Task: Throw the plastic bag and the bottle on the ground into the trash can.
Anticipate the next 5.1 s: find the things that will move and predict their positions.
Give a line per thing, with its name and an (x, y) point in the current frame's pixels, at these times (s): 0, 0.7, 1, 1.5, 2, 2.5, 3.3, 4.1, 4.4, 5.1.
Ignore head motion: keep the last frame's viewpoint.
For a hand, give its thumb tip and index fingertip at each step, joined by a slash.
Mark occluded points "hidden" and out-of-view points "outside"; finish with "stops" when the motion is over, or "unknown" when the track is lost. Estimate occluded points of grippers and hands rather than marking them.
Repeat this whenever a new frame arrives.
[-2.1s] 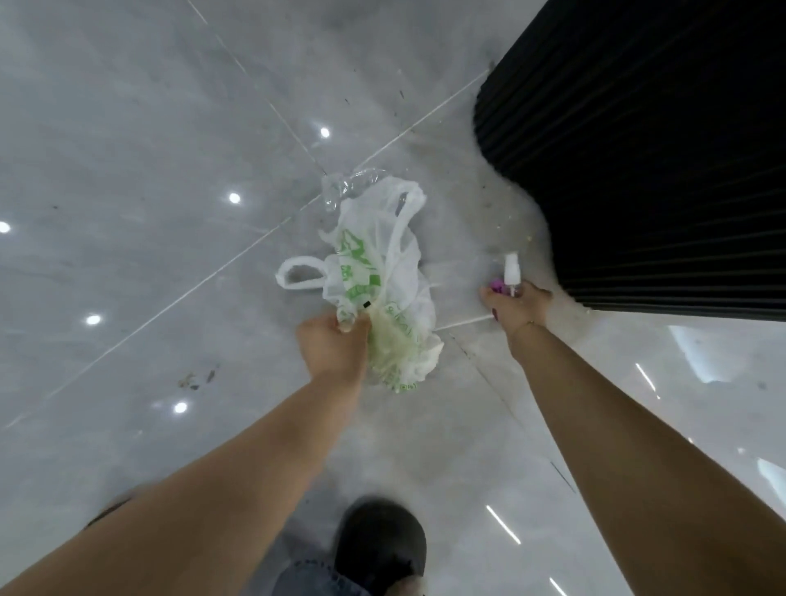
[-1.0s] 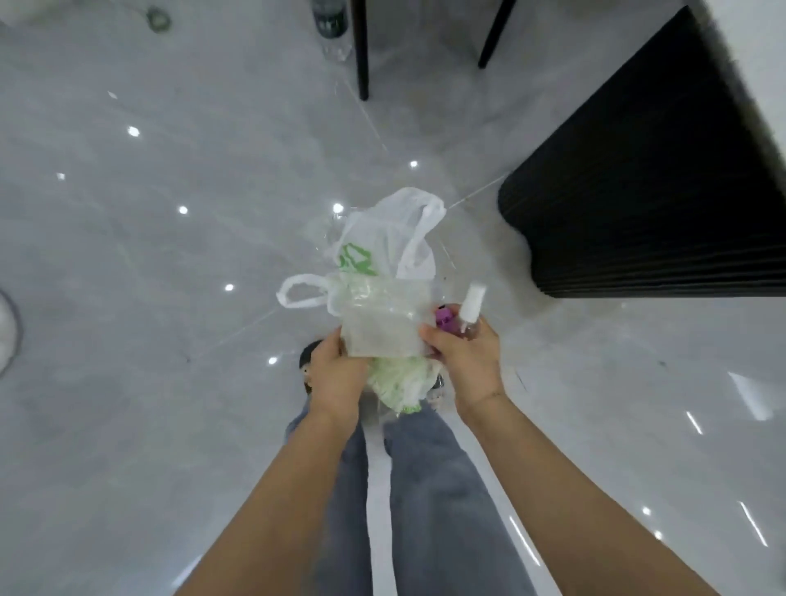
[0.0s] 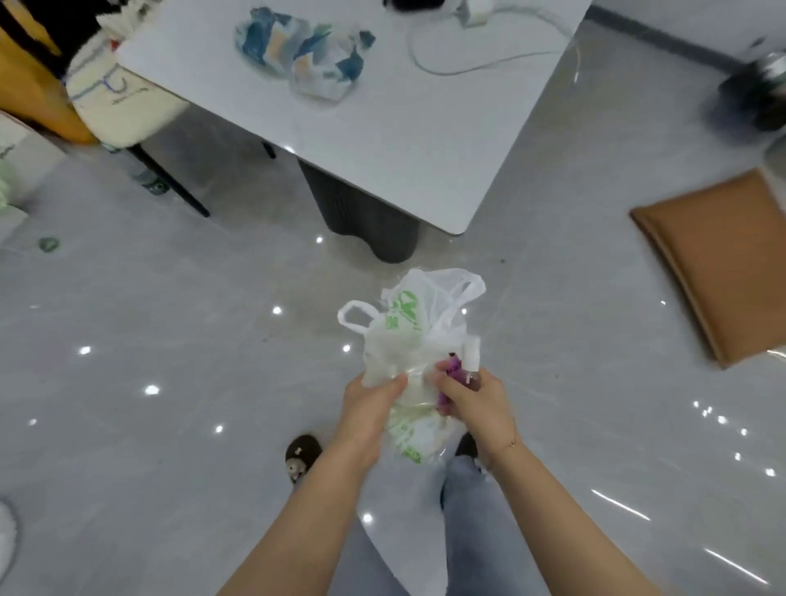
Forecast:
white plastic bag with green print: (418, 338) (756, 155) outside outside outside outside outside outside outside outside
small clear spray bottle with white cap: (472, 361) (773, 196) outside outside outside outside outside stops
purple wrapper: (451, 379) (753, 186) outside outside outside outside outside outside outside outside
translucent plastic pouch: (399, 359) (717, 162) outside outside outside outside outside outside outside hidden
left hand: (407, 378)/(406, 371) (751, 179)/(733, 174) outside outside outside outside outside outside outside outside
right hand: (429, 373)/(433, 377) (757, 188)/(765, 198) outside outside outside outside outside outside outside outside

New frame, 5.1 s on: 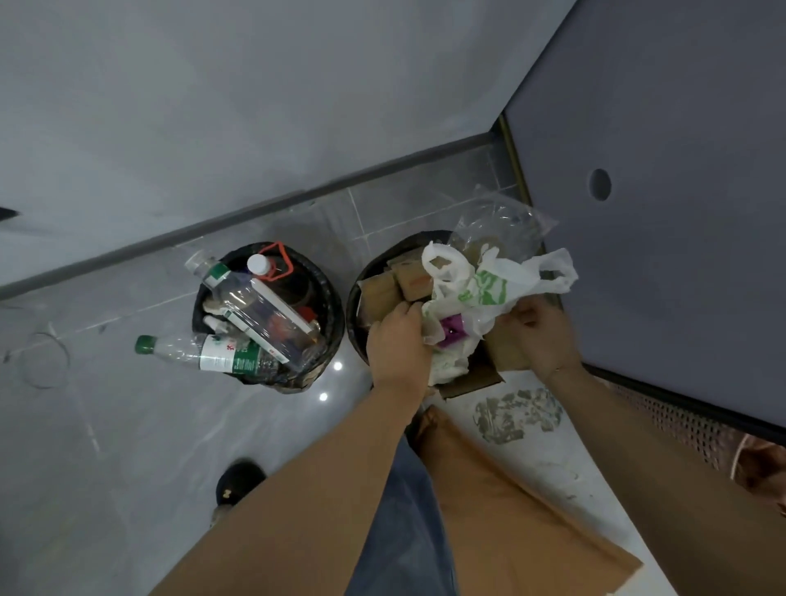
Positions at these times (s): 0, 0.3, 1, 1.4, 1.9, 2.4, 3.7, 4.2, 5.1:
white plastic bag with green print: (479, 301) (477, 305) (437, 330) (453, 332) (425, 358) (429, 374) (442, 390) (440, 368) (415, 311)
purple wrapper: (452, 328) (454, 331) (448, 349) (458, 353) (437, 357) hidden hidden hidden hidden
translucent plastic pouch: hidden hidden (423, 330) (440, 329) (411, 345) hidden hidden (423, 331) hidden
brown cardboard box: (448, 320) (441, 312) (456, 318) (451, 321) (442, 319) (431, 319) stops
left hand: (418, 337)/(424, 323) (421, 333)/(426, 313) (397, 311)/(408, 258) (433, 294)/(445, 244) (397, 267)/(390, 275) (393, 271)/(387, 280) (437, 370)/(418, 362) (420, 356)/(421, 357) (396, 334)/(395, 360)
right hand: (505, 310)/(510, 320) (497, 322)/(524, 277) (456, 334)/(451, 294) (469, 342)/(483, 301) (450, 354)/(417, 314) (417, 337)/(409, 302) (459, 366)/(452, 344) (440, 406)/(436, 363) (425, 327)/(417, 317)

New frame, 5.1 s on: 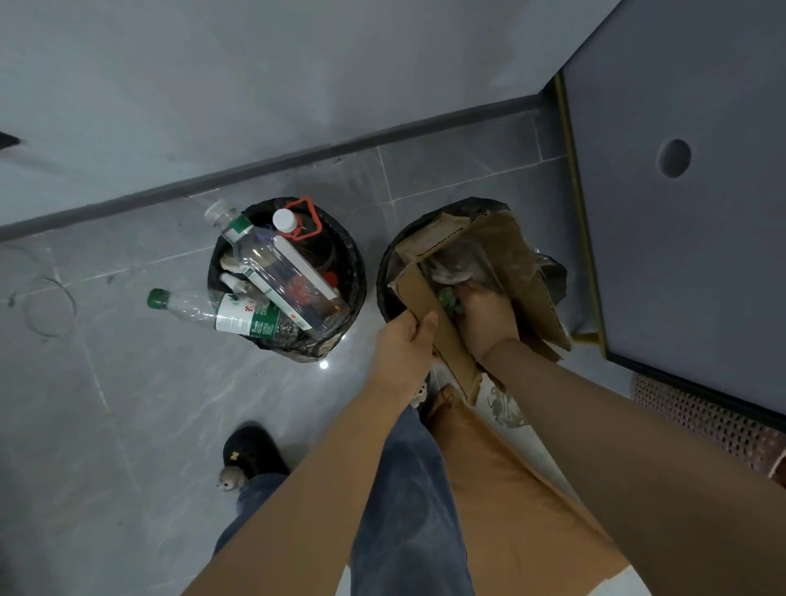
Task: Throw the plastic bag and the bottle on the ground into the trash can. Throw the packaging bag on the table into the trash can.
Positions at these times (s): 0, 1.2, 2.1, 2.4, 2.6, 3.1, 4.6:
white plastic bag with green print: (454, 285) (471, 326) stops
left hand: (440, 309)/(430, 336) (400, 375)/(396, 346) unknown
right hand: (463, 304)/(453, 292) (491, 399)/(493, 362) unknown

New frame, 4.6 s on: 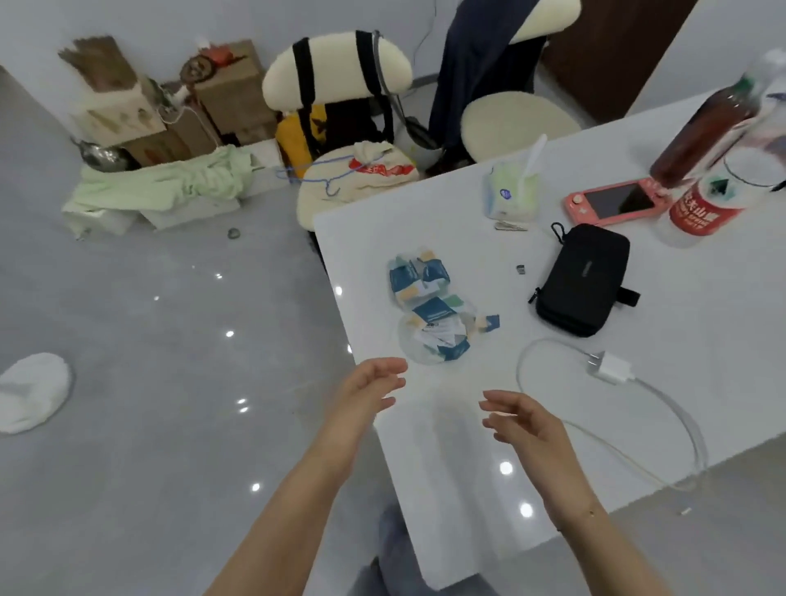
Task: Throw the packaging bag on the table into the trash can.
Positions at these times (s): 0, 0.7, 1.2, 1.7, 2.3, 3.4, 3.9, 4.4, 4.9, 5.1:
blue and white packaging bag: (432, 310) (428, 282) (433, 291) (452, 284) (531, 459) outside outside outside outside outside
left hand: (397, 378)/(409, 363) (414, 291)/(421, 272) (401, 280)/(397, 276) (436, 306)/(427, 299) (521, 442)/(511, 372) outside outside outside outside outside
right hand: (493, 417)/(484, 395) (418, 325)/(435, 317) (457, 353)/(476, 341) (508, 316)/(475, 306) (551, 473)/(555, 466) outside outside outside outside outside

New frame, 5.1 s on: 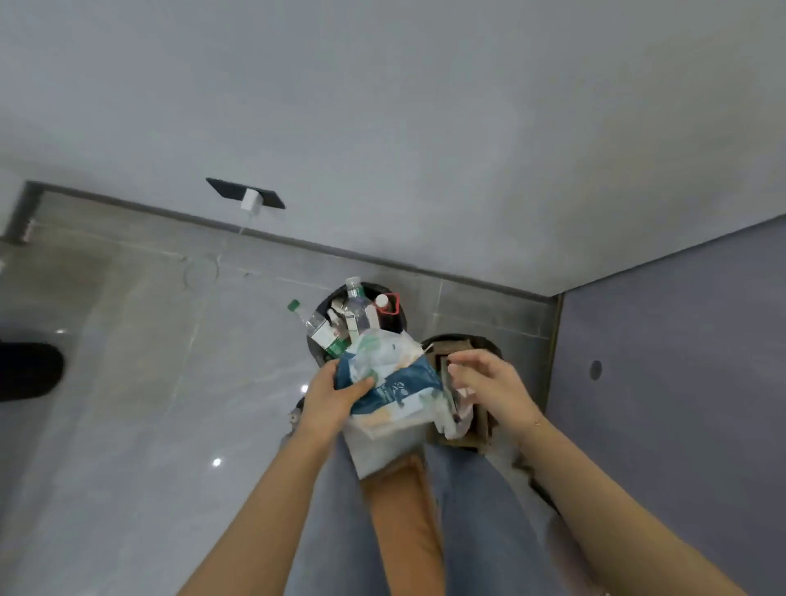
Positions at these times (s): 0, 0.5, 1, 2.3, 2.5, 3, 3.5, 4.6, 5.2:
white plastic bag with green print: (457, 412) (457, 412) (496, 403) (481, 403) (477, 400) (466, 397) (467, 406) hidden hidden
blue and white packaging bag: (391, 383) (395, 370) (407, 382) (429, 370) stops
brown cardboard box: (457, 393) (458, 390) (510, 400) (471, 388) (468, 386) (468, 388) (462, 391) (460, 369) (456, 382)
left hand: (372, 382)/(360, 370) (392, 374)/(379, 379) (399, 382)/(388, 384) (473, 403)/(460, 376) (472, 403)/(448, 364) (458, 401)/(444, 364) (457, 409)/(454, 369) (454, 403)/(447, 384) (444, 408)/(438, 374)
right hand: (452, 367)/(449, 362) (468, 394)/(480, 387) (519, 413)/(520, 409) (490, 396)/(487, 402) (481, 399)/(479, 394) (474, 380)/(479, 373) (475, 385)/(492, 379) (467, 383)/(474, 364) (475, 372)/(472, 368)

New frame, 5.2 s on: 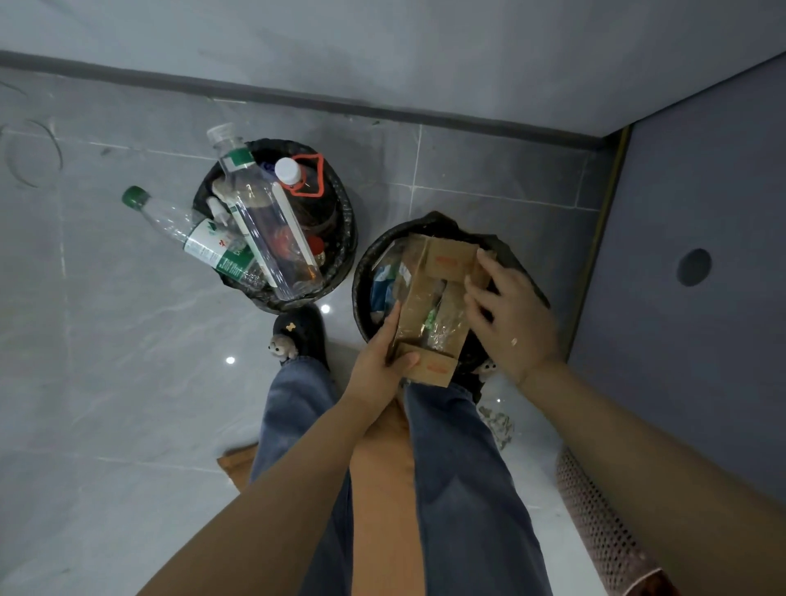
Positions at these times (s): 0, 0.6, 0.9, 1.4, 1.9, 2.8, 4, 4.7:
brown cardboard box: (436, 307) (447, 296) (449, 300) (467, 348) (453, 337) (451, 333) (457, 325) (477, 345)
trash can with black liner and paper waste: (440, 290) (440, 290) (440, 290) (444, 288) (430, 304) (430, 304) (433, 309) (448, 317)
left hand: (413, 355)/(402, 299) (444, 361)/(428, 318) (366, 340)/(360, 308) (367, 304)/(363, 275) (423, 357)/(403, 316) (448, 366)/(419, 301) (441, 345)/(416, 291) (493, 339)/(505, 294)
right hand: (465, 296)/(463, 286) (419, 306)/(480, 263) (434, 308)/(484, 265) (436, 349)/(435, 283) (420, 307)/(428, 269) (471, 353)/(488, 300) (501, 311)/(504, 290) (549, 295)/(542, 304)

